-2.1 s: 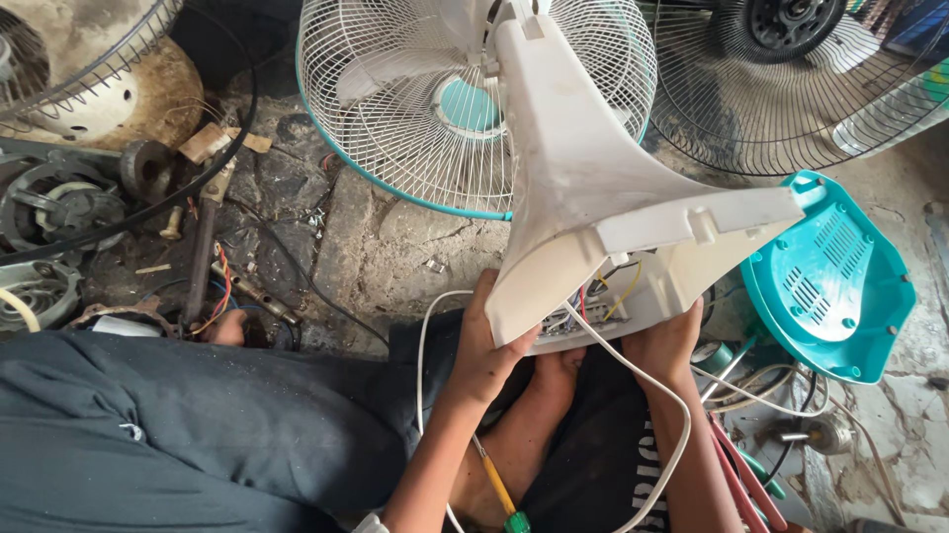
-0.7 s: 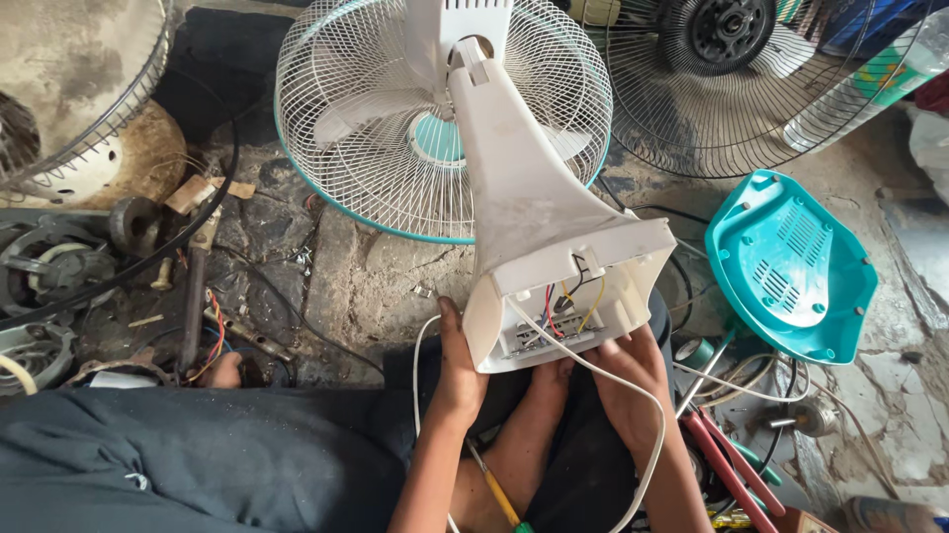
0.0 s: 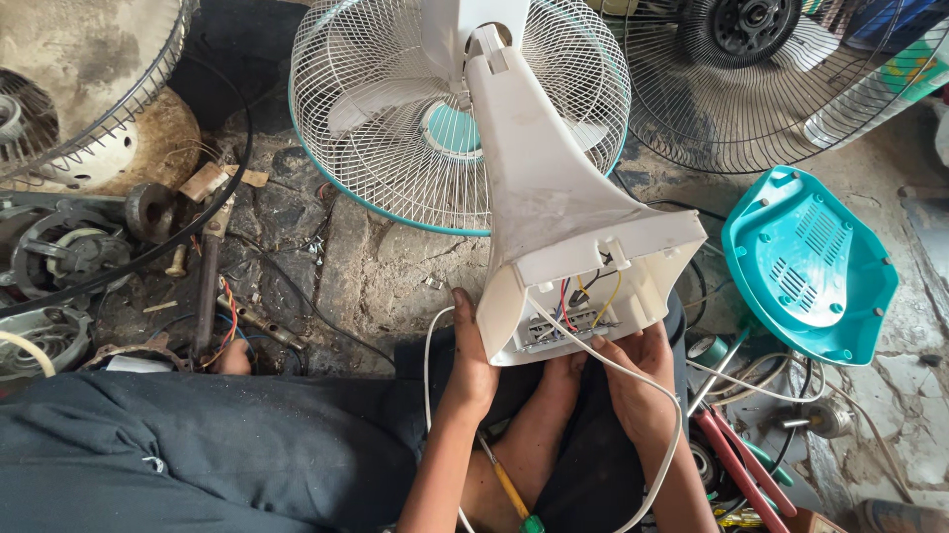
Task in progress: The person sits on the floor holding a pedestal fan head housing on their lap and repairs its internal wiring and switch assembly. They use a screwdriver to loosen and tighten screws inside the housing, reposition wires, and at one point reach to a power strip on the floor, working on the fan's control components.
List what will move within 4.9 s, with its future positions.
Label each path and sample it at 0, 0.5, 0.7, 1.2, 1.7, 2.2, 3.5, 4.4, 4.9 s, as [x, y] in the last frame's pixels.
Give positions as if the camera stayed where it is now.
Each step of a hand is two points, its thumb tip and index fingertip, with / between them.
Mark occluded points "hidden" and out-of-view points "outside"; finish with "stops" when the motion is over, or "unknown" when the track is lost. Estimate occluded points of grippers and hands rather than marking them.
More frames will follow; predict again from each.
white table fan with teal trim: [529, 160] [530, 164] [529, 163] [537, 161] [542, 175] [550, 171] [532, 165] [544, 153] [545, 154]
left hand: [456, 296]/[518, 281] [462, 298]/[521, 287] [463, 298]/[523, 286] [478, 289]/[526, 280] [483, 303]/[520, 292] [483, 295]/[523, 287] [466, 304]/[496, 286] [476, 283]/[523, 268] [478, 283]/[524, 270]
right hand: [596, 339]/[620, 290] [598, 336]/[620, 293] [597, 338]/[617, 292] [670, 315]/[635, 272] [671, 315]/[632, 288] [679, 297]/[645, 271] [659, 301]/[626, 280] [608, 333]/[637, 279] [608, 323]/[630, 283]

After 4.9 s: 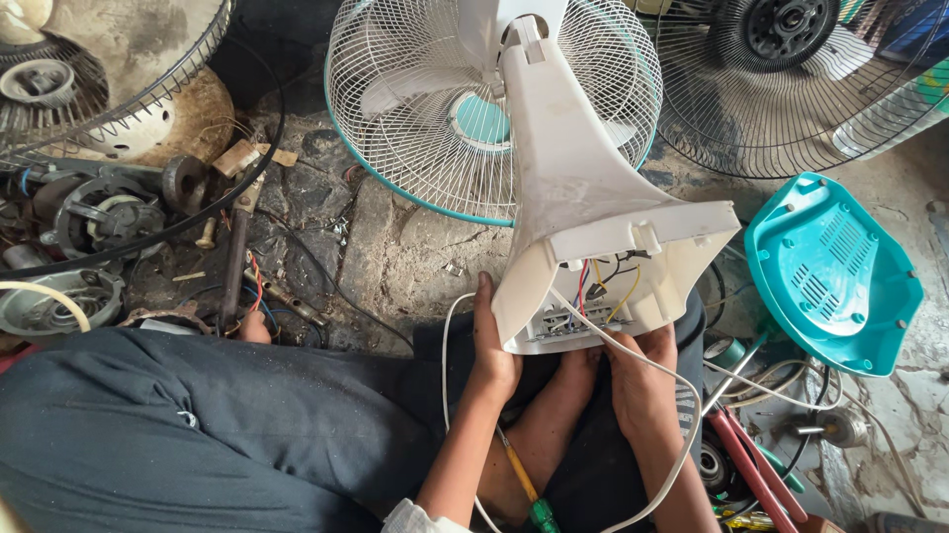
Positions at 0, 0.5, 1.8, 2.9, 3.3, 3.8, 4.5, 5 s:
white table fan with teal trim: [556, 154] [556, 158] [543, 115] [564, 130] [568, 129] [563, 132] [540, 139] [534, 139]
green-handled screwdriver with yellow shaft: [534, 497] [534, 497] [671, 409] [666, 426] [661, 422] [730, 438] [748, 436] [670, 414]
left hand: [480, 281]/[528, 269] [487, 279]/[521, 283] [571, 309]/[543, 278] [593, 328]/[571, 308] [593, 329]/[573, 312] [581, 332]/[569, 300] [552, 343]/[544, 301] [552, 344]/[546, 307]
right hand: [609, 329]/[634, 290] [604, 405]/[630, 392] [622, 424]/[632, 398] [652, 441]/[660, 419] [638, 444]/[649, 428] [704, 456]/[714, 426] [748, 450]/[738, 422] [666, 433]/[669, 403]

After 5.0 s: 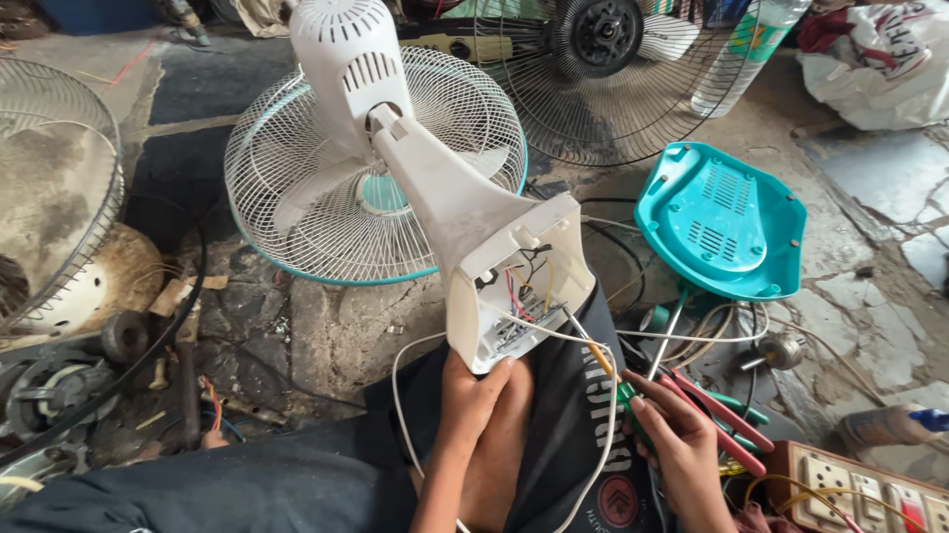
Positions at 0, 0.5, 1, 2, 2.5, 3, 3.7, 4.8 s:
green-handled screwdriver with yellow shaft: [621, 386] [623, 385] [628, 382] [618, 441] [558, 432] [669, 395] [628, 387] [632, 385]
right hand: [637, 405]/[632, 376] [638, 403]/[631, 375] [643, 405]/[650, 376] [657, 468]/[631, 428] [609, 327]/[605, 316] [692, 425]/[688, 395] [646, 417]/[652, 393] [654, 412]/[656, 390]

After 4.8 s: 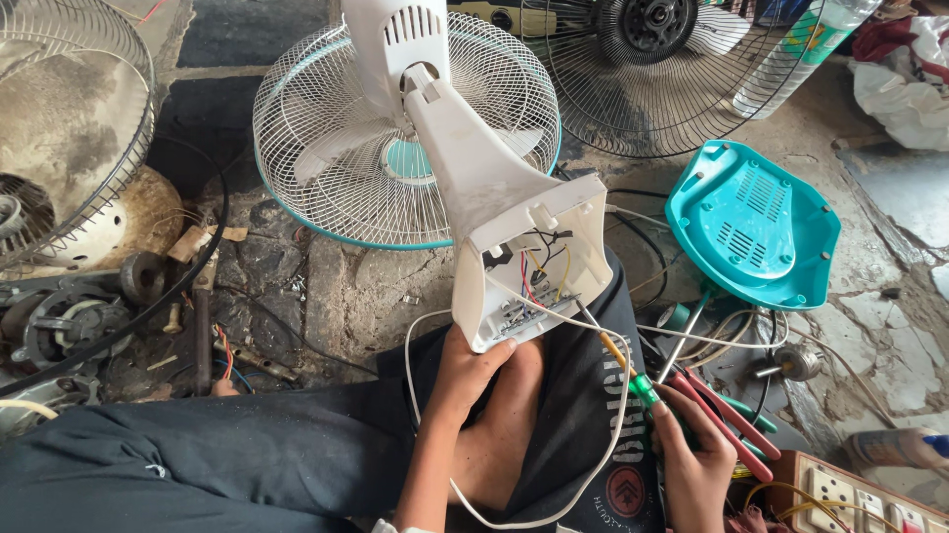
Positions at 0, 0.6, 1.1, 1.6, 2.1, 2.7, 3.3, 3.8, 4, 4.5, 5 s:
white table fan with teal trim: [458, 151] [507, 136] [502, 138] [490, 142] [490, 143] [492, 143] [487, 143] [485, 143] [484, 144] [473, 152] [470, 149]
green-handled screwdriver with yellow shaft: [638, 381] [681, 362] [674, 367] [663, 370] [662, 371] [658, 374] [665, 364] [658, 389] [621, 415] [546, 372] [546, 372]
left hand: [510, 342]/[503, 307] [562, 320]/[545, 289] [558, 323]/[545, 292] [547, 326]/[533, 288] [548, 327]/[534, 290] [547, 328]/[533, 289] [543, 330]/[529, 292] [542, 330]/[530, 291] [542, 329]/[527, 293] [536, 341]/[523, 301] [530, 338]/[523, 304]
right hand: [658, 409]/[662, 388] [713, 382]/[702, 367] [705, 389]/[698, 376] [691, 396]/[686, 384] [690, 396]/[685, 384] [670, 403]/[679, 384] [679, 389]/[684, 364] [665, 418]/[677, 380] [655, 408]/[652, 374] [637, 219]/[588, 215] [631, 216]/[582, 210]

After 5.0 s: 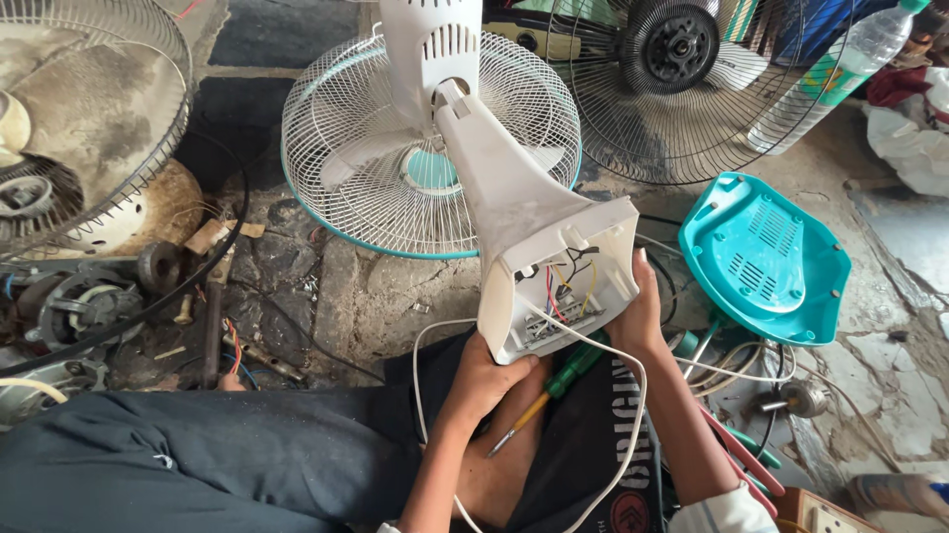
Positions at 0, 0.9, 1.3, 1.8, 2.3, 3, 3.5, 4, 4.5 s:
left hand: [535, 358]/[529, 323] [538, 356]/[524, 310] [537, 355]/[519, 305] [537, 355]/[522, 307] [535, 356]/[519, 308] [535, 359]/[525, 315] [537, 362]/[538, 318] [536, 362]/[535, 313] [536, 362]/[533, 304]

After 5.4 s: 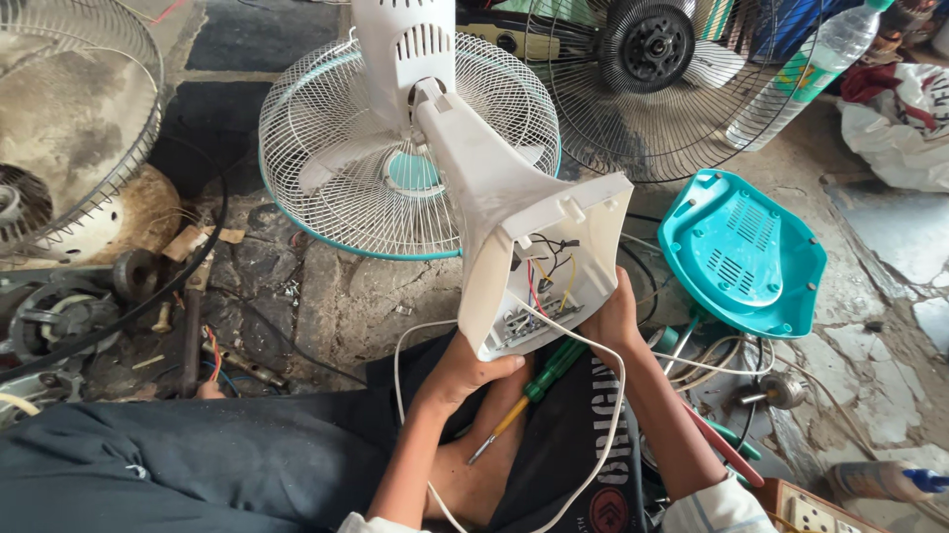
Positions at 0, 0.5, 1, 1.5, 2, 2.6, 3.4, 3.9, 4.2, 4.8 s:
left hand: [519, 362]/[520, 308] [514, 362]/[512, 318] [515, 359]/[513, 311] [515, 353]/[487, 292] [518, 354]/[488, 289] [518, 351]/[490, 290] [519, 350]/[498, 297] [520, 353]/[517, 311] [494, 378]/[499, 310] [452, 289]/[487, 278]

